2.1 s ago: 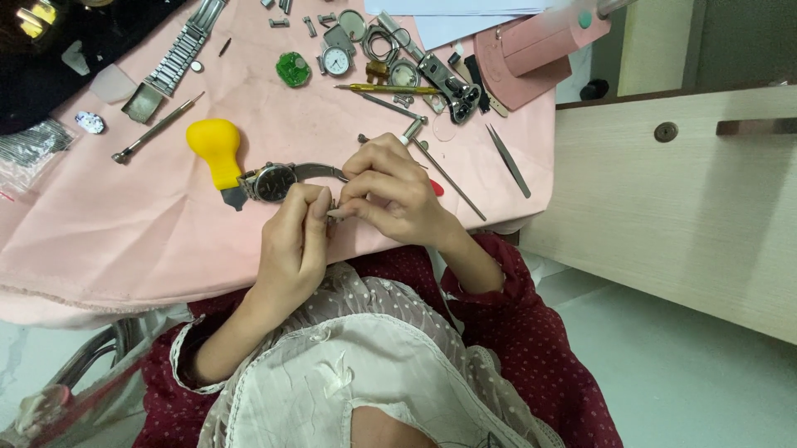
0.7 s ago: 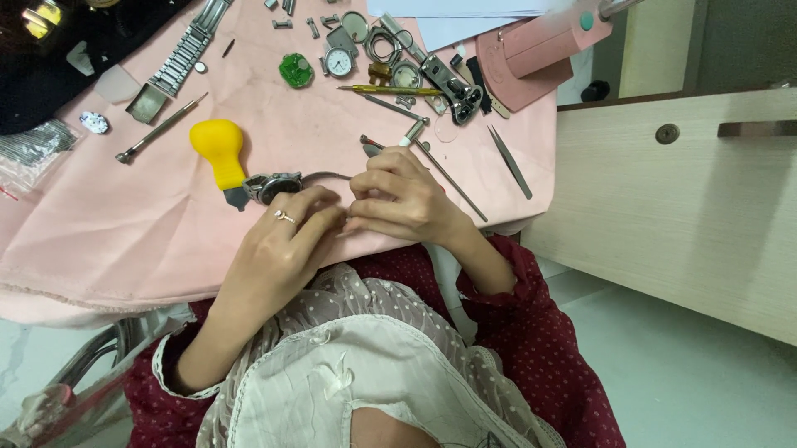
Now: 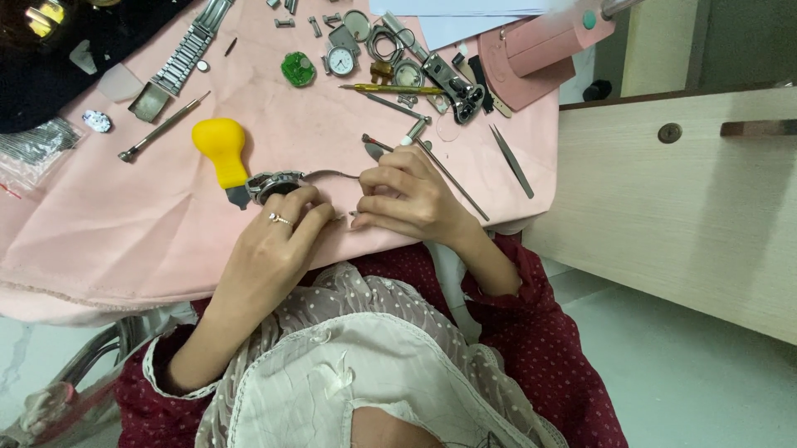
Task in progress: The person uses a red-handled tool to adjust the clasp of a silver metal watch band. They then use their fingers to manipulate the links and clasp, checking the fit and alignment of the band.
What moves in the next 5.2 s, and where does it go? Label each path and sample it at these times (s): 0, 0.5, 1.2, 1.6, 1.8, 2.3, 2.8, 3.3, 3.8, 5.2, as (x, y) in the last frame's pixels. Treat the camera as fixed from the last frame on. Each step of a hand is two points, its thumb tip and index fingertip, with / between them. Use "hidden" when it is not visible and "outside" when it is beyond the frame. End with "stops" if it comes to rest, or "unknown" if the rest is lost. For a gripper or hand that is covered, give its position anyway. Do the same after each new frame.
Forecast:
left hand: (320, 218)/(329, 209) (330, 247)/(328, 235) (333, 258)/(331, 248) (313, 255)/(315, 251) (298, 232)/(311, 229) (307, 219)/(326, 224) (312, 215)/(328, 218) (315, 223)/(332, 216) (316, 223)/(331, 220) (306, 210)/(326, 220)
right hand: (351, 220)/(359, 206) (344, 258)/(347, 226) (323, 275)/(338, 263) (338, 267)/(351, 241) (354, 227)/(353, 190) (342, 225)/(334, 218) (335, 225)/(331, 221) (343, 228)/(341, 216) (394, 225)/(391, 195) (390, 248)/(390, 247)

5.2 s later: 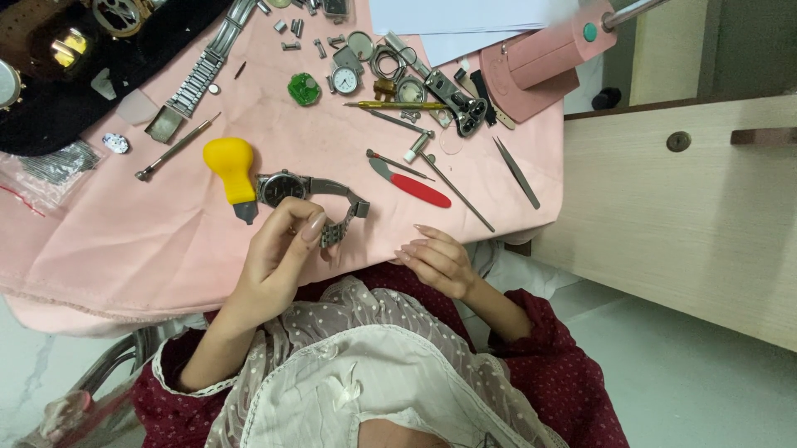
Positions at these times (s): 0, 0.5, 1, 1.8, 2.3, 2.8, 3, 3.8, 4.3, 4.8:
left hand: (313, 221)/(332, 230) (310, 215)/(330, 223) (326, 233)/(342, 235) (341, 235)/(339, 234) (343, 238)/(339, 235) (342, 244)/(339, 229) (344, 241)/(339, 223) (345, 237)/(336, 233) (353, 232)/(326, 229) (340, 233)/(323, 210)
right hand: (396, 257)/(396, 256) (399, 255)/(403, 250) (408, 244)/(404, 241) (356, 240)/(361, 231) (353, 240)/(356, 232) (353, 239)/(359, 230) (349, 241)/(358, 235) (347, 235)/(355, 231) (384, 202)/(392, 198) (367, 248)/(355, 218)

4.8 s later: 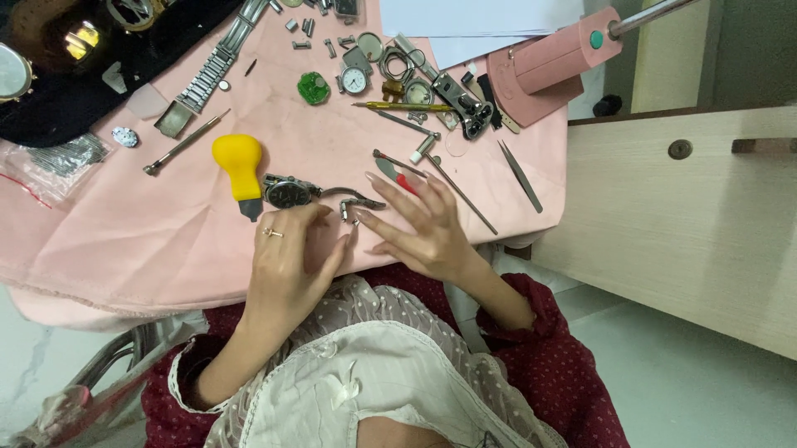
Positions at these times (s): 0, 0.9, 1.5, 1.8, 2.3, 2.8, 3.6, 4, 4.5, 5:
silver watch with black dial and metal band: (299, 192) (288, 147) (290, 156) (298, 158) (351, 177) (348, 175) (338, 167) stops
yellow-handled case opener: (240, 169) (219, 145) stops
small silver band link: (355, 223) (397, 221) (378, 214) (377, 223) (371, 203) (345, 198) hidden hidden hidden hidden
left hand: (343, 232)/(328, 208) (332, 184)/(318, 164) (347, 217)/(326, 208) (323, 250)/(304, 226) (324, 222)/(320, 208) (306, 222)/(306, 212) (304, 232)/(298, 215) (323, 241)/(306, 211) (323, 246)/(299, 213) (325, 250)/(308, 214)
right hand: (370, 247)/(359, 217) (399, 222)/(401, 218) (378, 216)/(382, 209) (373, 227)/(380, 219) (370, 205)/(373, 198) (358, 196)/(350, 184) (353, 211)/(351, 204) (336, 218)/(332, 208) (335, 221)/(331, 208) (344, 220)/(342, 203)

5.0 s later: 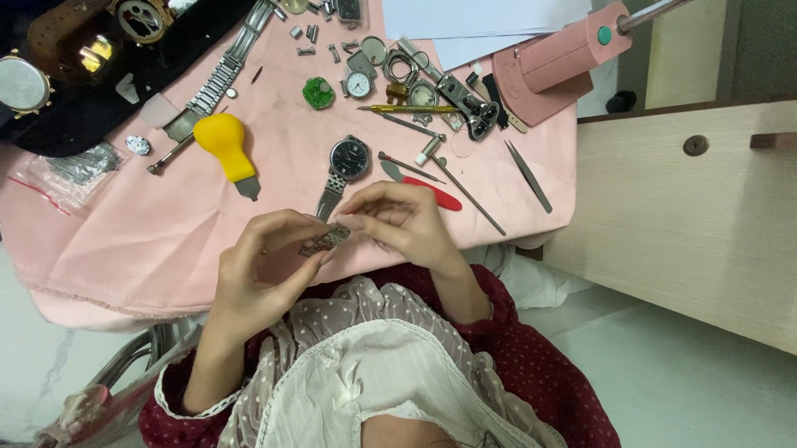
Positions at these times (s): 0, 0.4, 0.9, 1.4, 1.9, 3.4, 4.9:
thin metal link pin: hidden (409, 210) (406, 221) (396, 246) (403, 261) hidden hidden
left hand: (329, 251)/(311, 215) (334, 256)/(316, 221) (346, 249)/(332, 230) (358, 247)/(345, 221) (357, 246)/(348, 220) (354, 247)/(352, 224) (338, 247)/(322, 181)
right hand: (347, 221)/(345, 204) (409, 201)/(409, 184) (402, 260)/(400, 215) (387, 266)/(392, 240) (407, 272)/(398, 266) (356, 242)/(356, 241) (349, 243)/(322, 223)

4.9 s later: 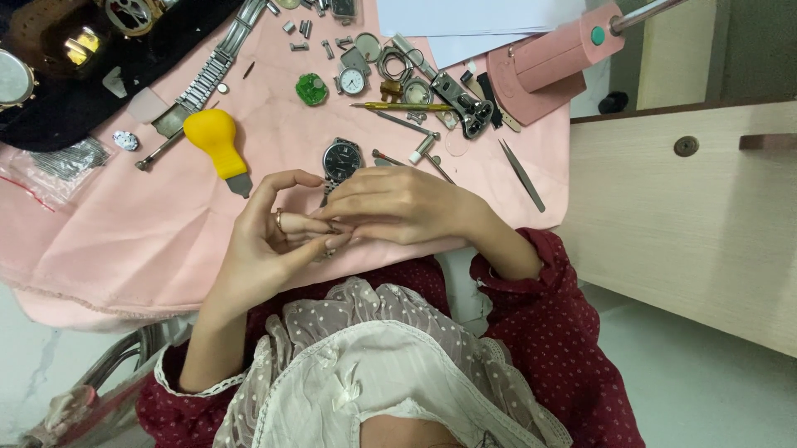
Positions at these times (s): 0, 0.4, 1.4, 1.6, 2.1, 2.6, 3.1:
left hand: (336, 243)/(320, 176) (326, 246)/(308, 151) (325, 242)/(297, 153) (315, 226)/(297, 156) (316, 207)/(284, 150) (324, 216)/(285, 171) (347, 216)/(303, 189)
right hand: (347, 239)/(320, 218) (344, 231)/(319, 217) (347, 230)/(332, 197) (366, 225)/(376, 177) (340, 255)/(364, 202) (337, 246)/(365, 197) (355, 241)/(377, 200)

